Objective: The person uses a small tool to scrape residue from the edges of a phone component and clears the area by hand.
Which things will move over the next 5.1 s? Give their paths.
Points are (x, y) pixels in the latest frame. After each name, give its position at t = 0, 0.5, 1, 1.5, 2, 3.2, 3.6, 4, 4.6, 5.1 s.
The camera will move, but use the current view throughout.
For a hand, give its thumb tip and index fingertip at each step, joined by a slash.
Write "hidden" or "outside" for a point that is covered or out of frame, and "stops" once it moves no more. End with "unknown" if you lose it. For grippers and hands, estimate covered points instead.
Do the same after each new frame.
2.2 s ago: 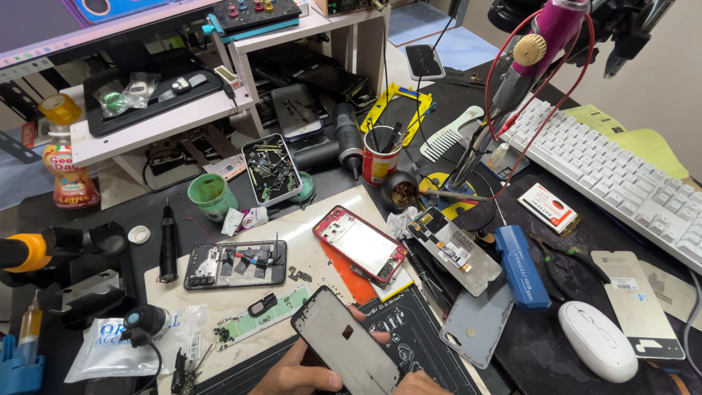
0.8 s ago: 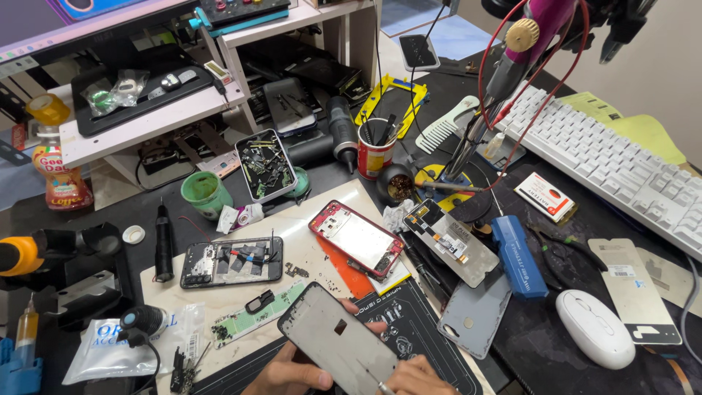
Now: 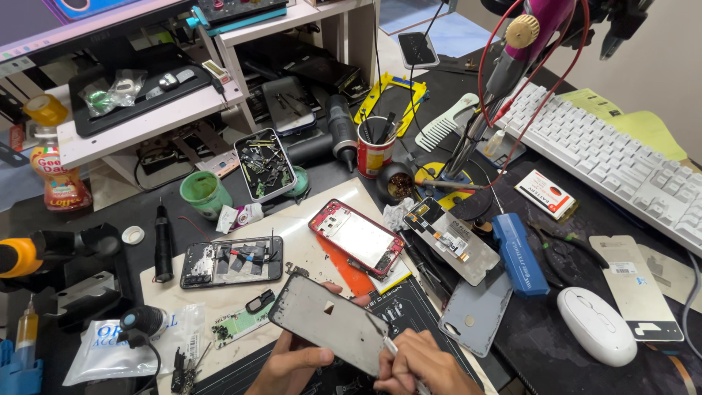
gray-backed phone screen panel: (329, 324) (341, 347) (338, 346) (338, 347) (323, 330) (366, 355) (384, 359) (387, 361) (372, 361) (342, 358)
silver craft knife: (401, 361) outside outside outside (427, 370) (431, 325) (429, 343) (427, 343) (430, 334) (438, 328)
left hand: (328, 355)/(336, 288) (321, 383)/(363, 314) (320, 382)/(362, 312) (319, 384)/(365, 312) (308, 346)/(338, 287) outside/(347, 353) (387, 381)/(383, 356) (384, 386)/(387, 361) (396, 394)/(361, 364) (379, 371)/(325, 331)
right hand: (377, 377)/(410, 382) outside outside outside (403, 380)/(428, 381) (391, 330)/(414, 321) (393, 335)/(415, 329) (393, 339)/(419, 331) (394, 332)/(420, 324) (402, 319)/(429, 317)

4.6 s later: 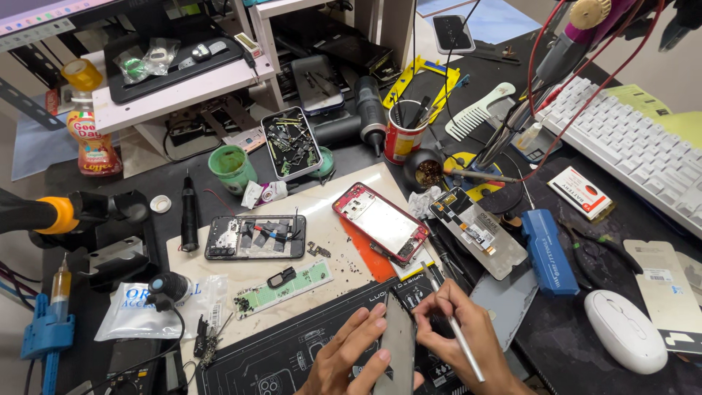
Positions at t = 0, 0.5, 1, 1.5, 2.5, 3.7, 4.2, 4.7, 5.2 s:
gray-backed phone screen panel: (396, 349) (366, 342) (374, 336) (393, 319) (385, 334) (388, 340) (386, 338) (393, 338) (397, 341)
silver craft knife: (455, 327) (465, 322) (463, 309) (470, 314) (474, 354) (462, 382) (463, 378) (469, 378) (474, 384)
left hand: (418, 384)/(386, 351) (402, 359)/(352, 315) (414, 361)/(338, 310) (398, 365)/(413, 304) (392, 380)/(387, 317) (406, 373)/(391, 323) (400, 379)/(390, 318) (377, 344)/(389, 322) (380, 350)/(393, 327)
right hand: (418, 322)/(445, 316) (427, 310)/(455, 311) (426, 302)/(441, 300) (433, 307)/(451, 305) (458, 346)/(461, 334) (438, 370)/(448, 360) (442, 365)/(446, 351) (439, 356)/(448, 345) (437, 356)/(447, 349)

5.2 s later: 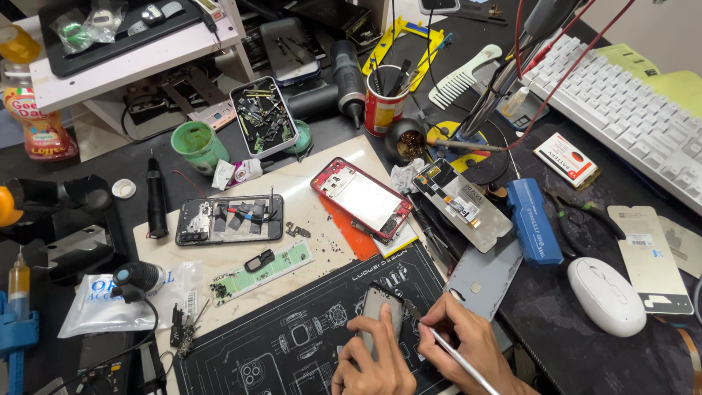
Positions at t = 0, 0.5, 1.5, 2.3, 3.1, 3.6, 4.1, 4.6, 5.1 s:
gray-backed phone screen panel: (380, 319) (380, 316) (369, 308) (370, 311) stops
silver craft knife: (457, 357) (447, 356) (461, 341) (460, 340) (446, 356) (443, 358) (442, 361) (452, 360) (446, 363)
left hand: (363, 330)/(376, 306) (366, 329)/(375, 304) (376, 352)/(367, 292) (379, 357)/(372, 298) (371, 319)/(374, 300) (382, 336)/(374, 289) (383, 357)/(369, 298) (380, 361)/(369, 297) (376, 355)/(368, 298)

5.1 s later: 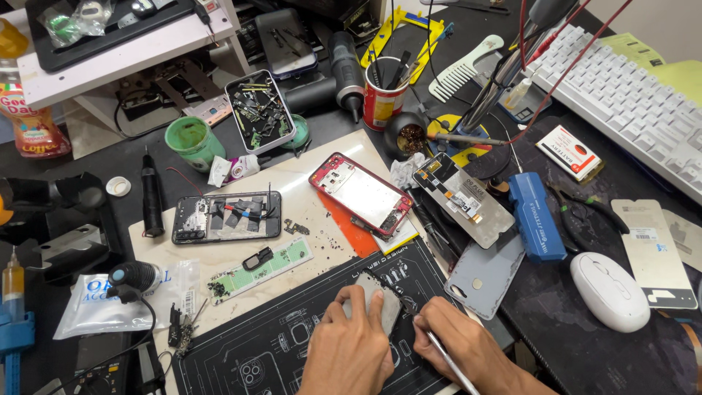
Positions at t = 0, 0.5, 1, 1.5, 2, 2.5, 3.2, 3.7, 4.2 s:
silver craft knife: (446, 357) (453, 357) (452, 356) (461, 343) (458, 352) (445, 356) (453, 350) (450, 346) (448, 345)
left hand: (377, 349)/(370, 293) (378, 356)/(371, 292) (375, 349)/(373, 291) (380, 356)/(374, 293) (371, 329)/(377, 289) (373, 343)/(370, 289) (369, 347)/(370, 289) (373, 345)/(377, 281) (372, 346)/(373, 287)

